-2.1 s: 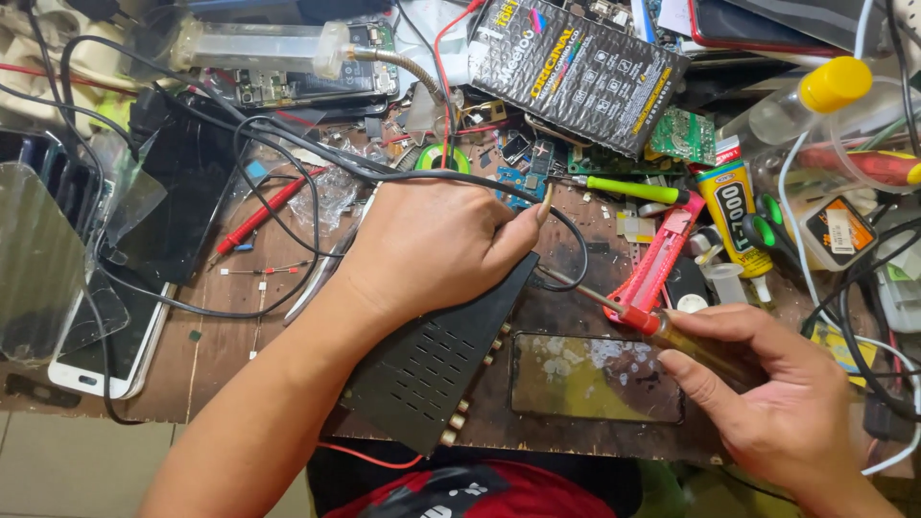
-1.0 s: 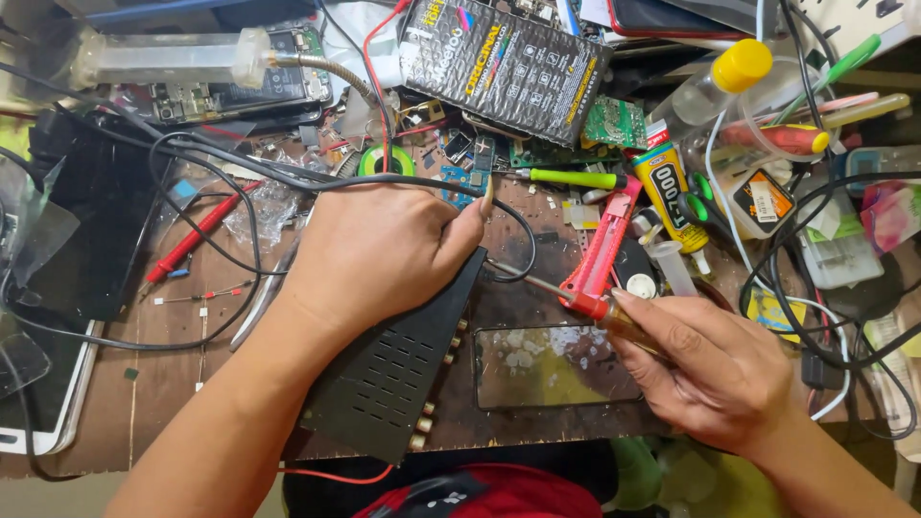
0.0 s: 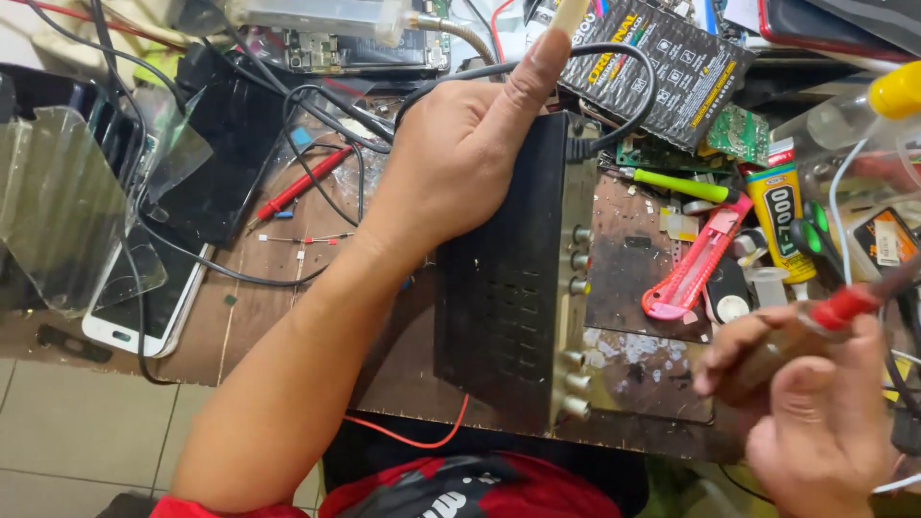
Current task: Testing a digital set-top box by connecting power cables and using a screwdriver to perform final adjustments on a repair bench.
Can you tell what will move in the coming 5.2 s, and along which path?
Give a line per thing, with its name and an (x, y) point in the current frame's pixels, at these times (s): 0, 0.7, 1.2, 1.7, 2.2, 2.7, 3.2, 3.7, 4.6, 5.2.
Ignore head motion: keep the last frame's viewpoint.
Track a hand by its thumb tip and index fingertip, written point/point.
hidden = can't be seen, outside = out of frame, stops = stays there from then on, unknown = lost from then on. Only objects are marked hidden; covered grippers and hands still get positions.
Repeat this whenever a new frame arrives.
black set-top box: (515, 273) (542, 249) (683, 195) (604, 170) (520, 95) (512, 88) (513, 96) (532, 98) (561, 116) (562, 114)
screwdriver with red and amber handle: (832, 317) (701, 277) outside (718, 253) (703, 291) (685, 317) (692, 320) (674, 319) (661, 329) (665, 331)
left hand: (555, 62)/(470, 136) (566, 75)/(514, 142) (550, 60)/(566, 10) (611, 104)/(611, 88) outside outside outside outside/(512, 30) (542, 30)/(537, 30) (538, 28)/(538, 42)
right hand: (811, 368)/(787, 330) (573, 325)/(650, 333) (774, 254)/(795, 270) (615, 256)/(662, 282) (717, 342)/(746, 291) (722, 369)/(723, 315) (716, 363)/(778, 309) (695, 374)/(715, 321) (676, 351)/(691, 320) (694, 369)/(691, 318)

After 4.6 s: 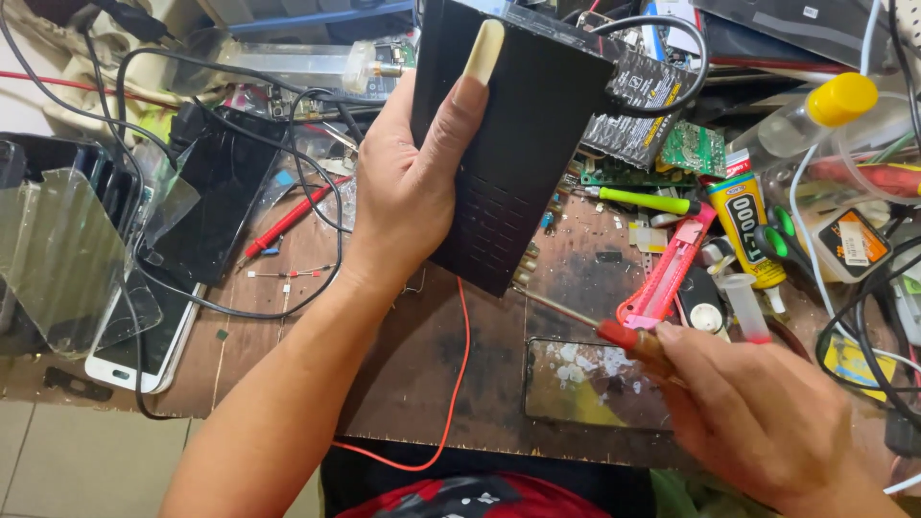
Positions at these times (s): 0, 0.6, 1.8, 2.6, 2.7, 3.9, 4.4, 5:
black set-top box: (507, 151) (509, 148) (515, 165) (528, 190) (528, 191) (513, 202) (519, 211) (520, 209)
screwdriver with red and amber handle: (630, 341) (637, 343) (686, 278) (687, 311) (689, 311) (803, 314) (770, 296) (762, 300)
left hand: (471, 83)/(483, 76) (470, 80)/(486, 85) (494, 93)/(496, 134) (524, 123)/(504, 150) (523, 126)/(504, 153) (505, 115)/(512, 154) (515, 129)/(516, 166) (518, 130)/(508, 173)
right hand: (648, 361)/(656, 331) (667, 379)/(660, 329) (704, 308)/(735, 270) (712, 351)/(720, 299) (709, 353)/(720, 301) (813, 376)/(849, 289) (788, 348)/(836, 286) (781, 344)/(824, 296)

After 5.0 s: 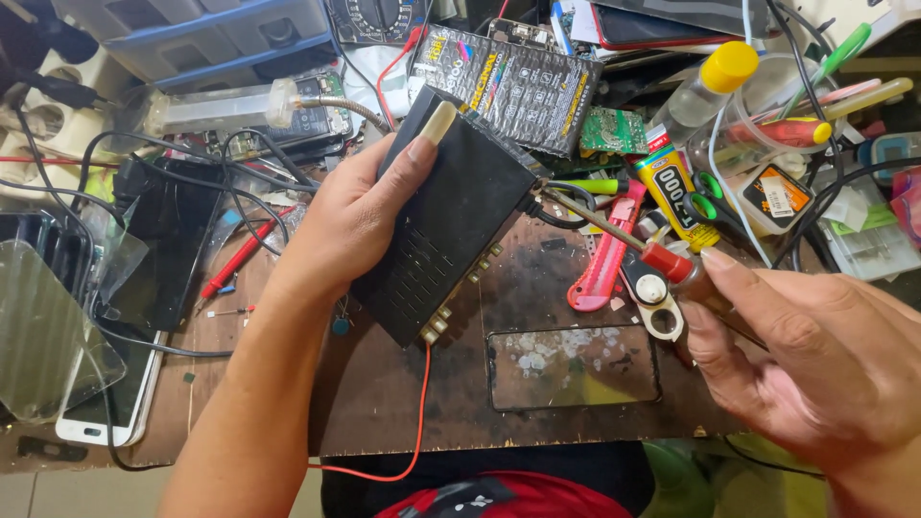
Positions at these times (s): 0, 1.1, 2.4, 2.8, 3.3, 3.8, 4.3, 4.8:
black set-top box: (443, 216) (448, 212) (452, 210) (457, 208) (453, 203) (382, 144) (411, 127) (432, 139)
screwdriver with red and amber handle: (673, 266) (658, 257) (660, 258) (659, 258) (661, 248) (663, 274) (760, 268) (726, 230)
left hand: (424, 143)/(429, 184) (432, 149)/(435, 174) (438, 153)/(430, 178) (439, 152)/(431, 174) (427, 142)/(420, 180) (260, 102)/(357, 61) (391, 140)/(381, 86) (404, 159)/(421, 109)
right hand: (699, 304)/(721, 254) (700, 292)/(680, 276) (675, 290)/(696, 274) (676, 293)/(696, 272) (676, 280)/(701, 260) (685, 298)/(700, 259) (769, 306)/(800, 272) (736, 258)/(759, 226)

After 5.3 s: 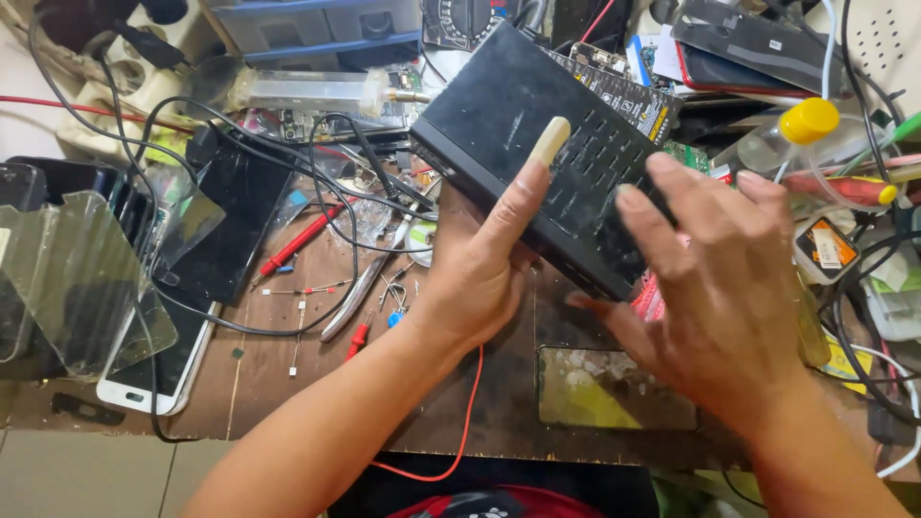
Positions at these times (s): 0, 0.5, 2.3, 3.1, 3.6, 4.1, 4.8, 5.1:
black set-top box: (544, 158) (653, 163) (637, 263) (643, 266) (645, 263) (635, 248) (638, 242) (660, 241)
black power plug with cord: (203, 144) (203, 144) (136, 16) (129, 15) (148, 10) (159, 13) (198, 22) hidden
left hand: (535, 171)/(517, 136) (438, 148)/(488, 165) (162, 32)/(148, 23) (98, 40)/(105, 41) (79, 15)/(102, 12) (102, 36)/(110, 20) (471, 299)/(411, 139) (614, 331)/(597, 160)
right hand: (594, 298)/(640, 200) (668, 242)/(729, 174) (682, 299)/(678, 239) (687, 293)/(683, 237) (697, 281)/(691, 238) (689, 299)/(701, 233) (699, 295)/(704, 229) (705, 316)/(730, 232)

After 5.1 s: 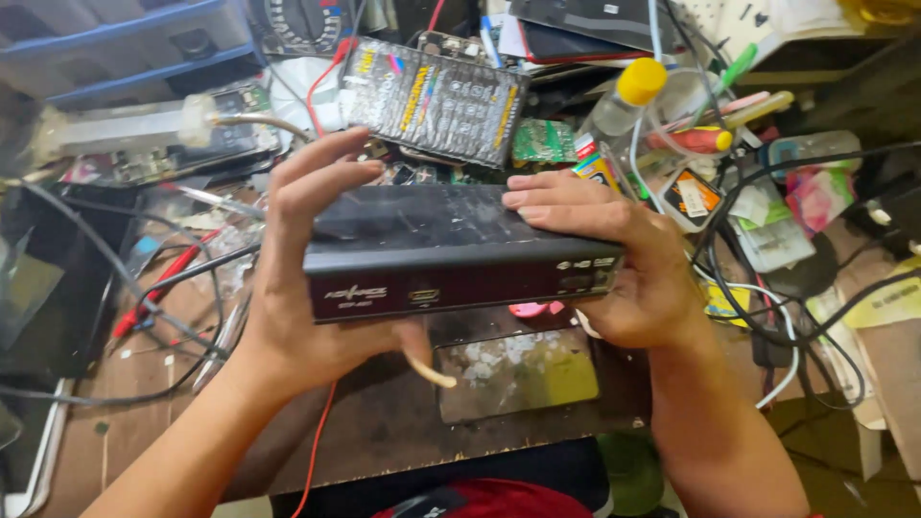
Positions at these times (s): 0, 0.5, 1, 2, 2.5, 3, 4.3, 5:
black set-top box: (460, 248) (446, 256) (460, 229) (449, 245) (443, 244) (443, 241) (434, 236) (433, 235)
left hand: (423, 352)/(370, 176) (452, 355)/(363, 236) (440, 335)/(358, 203) (399, 313)/(343, 204) (391, 325)/(339, 207) (395, 327)/(336, 211) (394, 320)/(335, 209) (393, 320)/(336, 209)
right hand: (528, 312)/(535, 224) (533, 248)/(526, 212) (547, 252)/(545, 215) (515, 275)/(549, 188) (516, 269)/(545, 194) (513, 252)/(533, 199) (506, 298)/(516, 190) (505, 299)/(514, 190)

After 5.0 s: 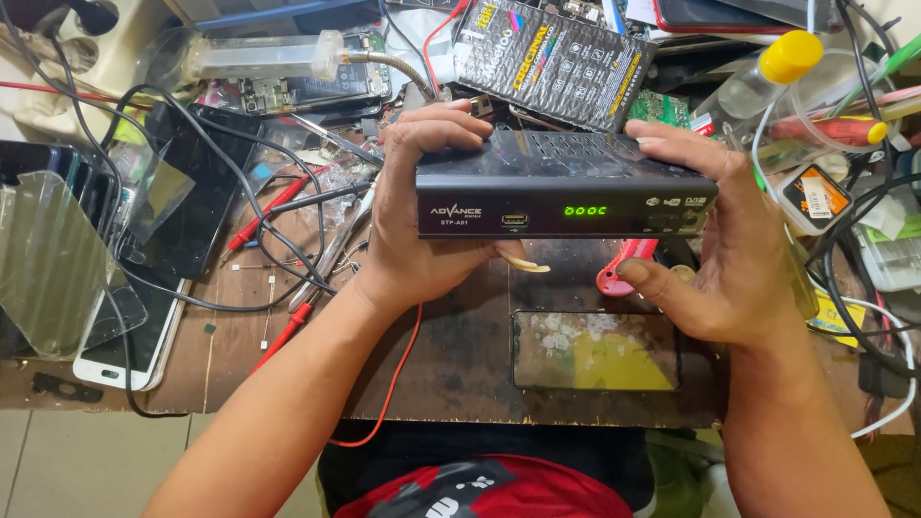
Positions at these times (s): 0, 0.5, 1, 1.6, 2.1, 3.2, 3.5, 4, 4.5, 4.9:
right hand: (624, 263)/(654, 149) (623, 264)/(655, 148) (690, 247)/(652, 152) (696, 238)/(653, 153) (699, 231)/(653, 157) (688, 243)/(651, 158) (697, 236)/(651, 160) (697, 234)/(651, 160) stops

